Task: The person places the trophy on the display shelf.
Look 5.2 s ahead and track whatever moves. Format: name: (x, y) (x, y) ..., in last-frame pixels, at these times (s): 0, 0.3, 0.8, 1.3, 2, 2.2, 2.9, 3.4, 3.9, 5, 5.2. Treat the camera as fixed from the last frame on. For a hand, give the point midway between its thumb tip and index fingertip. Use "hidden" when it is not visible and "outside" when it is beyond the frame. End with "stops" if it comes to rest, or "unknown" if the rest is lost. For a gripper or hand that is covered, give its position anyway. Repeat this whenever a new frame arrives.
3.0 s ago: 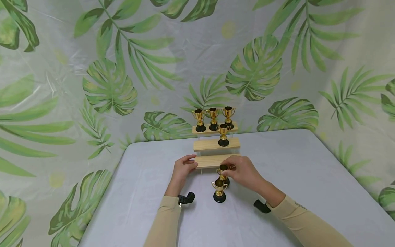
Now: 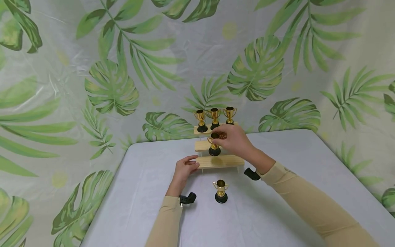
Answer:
small gold trophy with black base: (215, 145) (213, 142) (211, 139) stops
right hand: (214, 137) (211, 134) (209, 131) (208, 128) (207, 127) (207, 128) (206, 129) (207, 129) (206, 129) (208, 130) (211, 133)

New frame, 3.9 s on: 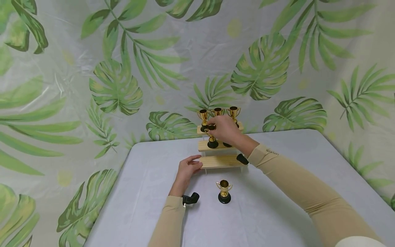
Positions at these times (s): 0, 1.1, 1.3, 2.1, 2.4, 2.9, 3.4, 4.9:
right hand: (210, 129) (211, 130) (214, 132) (224, 146) (227, 153) (229, 165) (229, 176) (224, 186)

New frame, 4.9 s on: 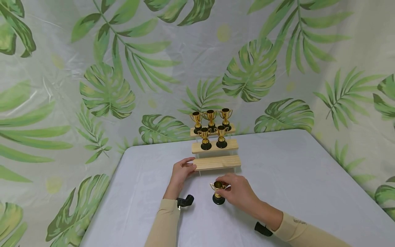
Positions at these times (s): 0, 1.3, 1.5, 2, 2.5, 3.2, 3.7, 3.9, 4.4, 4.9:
small gold trophy with black base: (218, 193) (219, 192) (219, 191) (221, 188) (223, 186) (223, 179) (221, 174) (221, 172) (220, 165) (219, 157)
right hand: (218, 187) (219, 186) (220, 185) (222, 182) (222, 180) (223, 173) (222, 167) (221, 165) (220, 158) (219, 150)

